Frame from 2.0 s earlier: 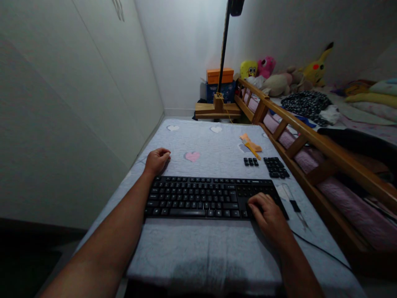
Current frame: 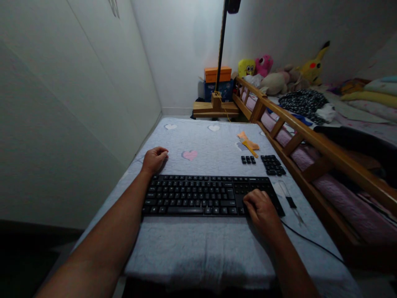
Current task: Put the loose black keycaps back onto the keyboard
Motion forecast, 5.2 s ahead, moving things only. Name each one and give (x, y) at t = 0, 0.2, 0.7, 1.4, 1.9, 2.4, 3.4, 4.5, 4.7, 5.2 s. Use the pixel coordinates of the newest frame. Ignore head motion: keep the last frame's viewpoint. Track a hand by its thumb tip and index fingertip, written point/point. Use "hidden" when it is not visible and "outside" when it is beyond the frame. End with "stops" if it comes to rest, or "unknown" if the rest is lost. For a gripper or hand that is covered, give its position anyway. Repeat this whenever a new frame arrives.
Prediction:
black keycap: (254, 161) (254, 161) (254, 161) (254, 161) (254, 161) (254, 161) (254, 161) (252, 157) (252, 157) (254, 152)
right hand: (246, 199)/(244, 206) (247, 200)/(244, 206) (248, 200)/(245, 204) (258, 162)/(255, 160) (255, 164)/(252, 161) (256, 164)/(253, 163) (255, 163)/(254, 161) (253, 160)/(250, 159) (252, 160)/(250, 158) (256, 157)/(252, 156)

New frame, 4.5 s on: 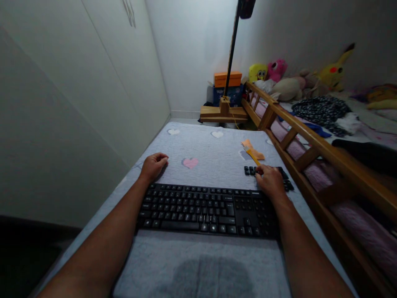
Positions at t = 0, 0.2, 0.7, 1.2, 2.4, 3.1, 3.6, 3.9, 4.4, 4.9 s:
black keycap: (257, 172) (256, 172) (259, 170) (252, 194) (250, 201) (252, 204) stops
left hand: (169, 159)/(169, 160) (169, 159)/(169, 160) (168, 158)/(168, 159) (165, 161)/(166, 160) (165, 159)/(165, 159) (168, 163)/(168, 162) (159, 168)/(159, 166) stops
right hand: (258, 173)/(256, 171) (258, 173)/(255, 171) (262, 171)/(258, 169) (256, 195)/(250, 194) (254, 203)/(249, 203) (255, 204)/(252, 208) (255, 204)/(252, 207) (255, 204)/(251, 207) (253, 204)/(251, 208) (252, 203)/(251, 208)

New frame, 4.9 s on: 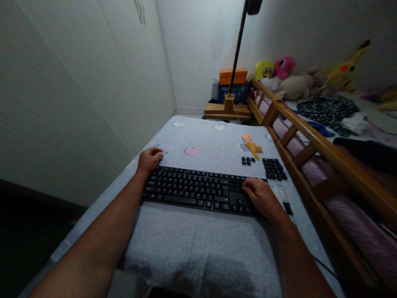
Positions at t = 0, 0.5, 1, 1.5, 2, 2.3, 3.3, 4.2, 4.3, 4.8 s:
black keycap: (249, 163) (249, 163) (249, 163) (249, 163) (249, 163) (249, 163) (248, 163) (245, 175) (243, 180) (239, 186)
right hand: (245, 187)/(243, 191) (244, 187)/(242, 191) (244, 187)/(242, 191) (255, 167)/(254, 171) (251, 163)/(247, 160) (250, 163)/(247, 161) (249, 164)/(248, 163) (247, 176)/(245, 174) (245, 182)/(241, 180) (243, 190)/(238, 188)

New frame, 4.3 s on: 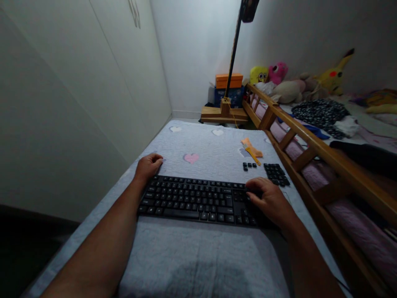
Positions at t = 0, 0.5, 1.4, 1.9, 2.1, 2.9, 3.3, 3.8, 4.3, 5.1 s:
black keycap: (247, 190) (243, 195) (241, 196) (241, 196) (241, 196) (243, 195) (242, 195) hidden hidden hidden
right hand: (249, 192)/(246, 189) (247, 199)/(242, 197) (243, 196)/(239, 199) (243, 196)/(242, 199) (243, 196)/(242, 200) (245, 194)/(243, 197) (244, 196)/(243, 200) (252, 169)/(248, 168) (248, 170)/(245, 168) (247, 171)/(245, 168)

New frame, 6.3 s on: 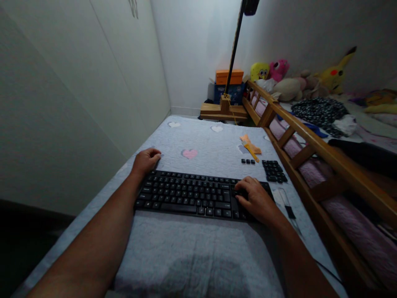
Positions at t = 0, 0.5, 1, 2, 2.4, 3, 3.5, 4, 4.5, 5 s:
right hand: (239, 196)/(235, 192) (236, 190)/(233, 193) (236, 194)/(234, 193) (235, 191)/(233, 194) (234, 190)/(232, 193) (233, 191)/(232, 194) (236, 190)/(235, 191) (244, 180)/(243, 184) (246, 160)/(244, 160) (245, 161)/(243, 160)

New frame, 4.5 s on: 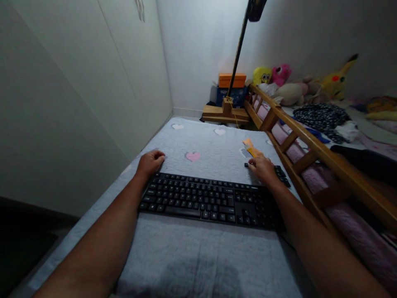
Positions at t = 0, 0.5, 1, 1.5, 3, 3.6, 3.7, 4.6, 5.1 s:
black keycap: (246, 165) (247, 164) (247, 184) (243, 192) (237, 189) stops
right hand: (250, 164)/(247, 164) (248, 165)/(247, 164) (248, 186)/(246, 184) (243, 193)/(242, 194) (239, 190)/(235, 191) stops

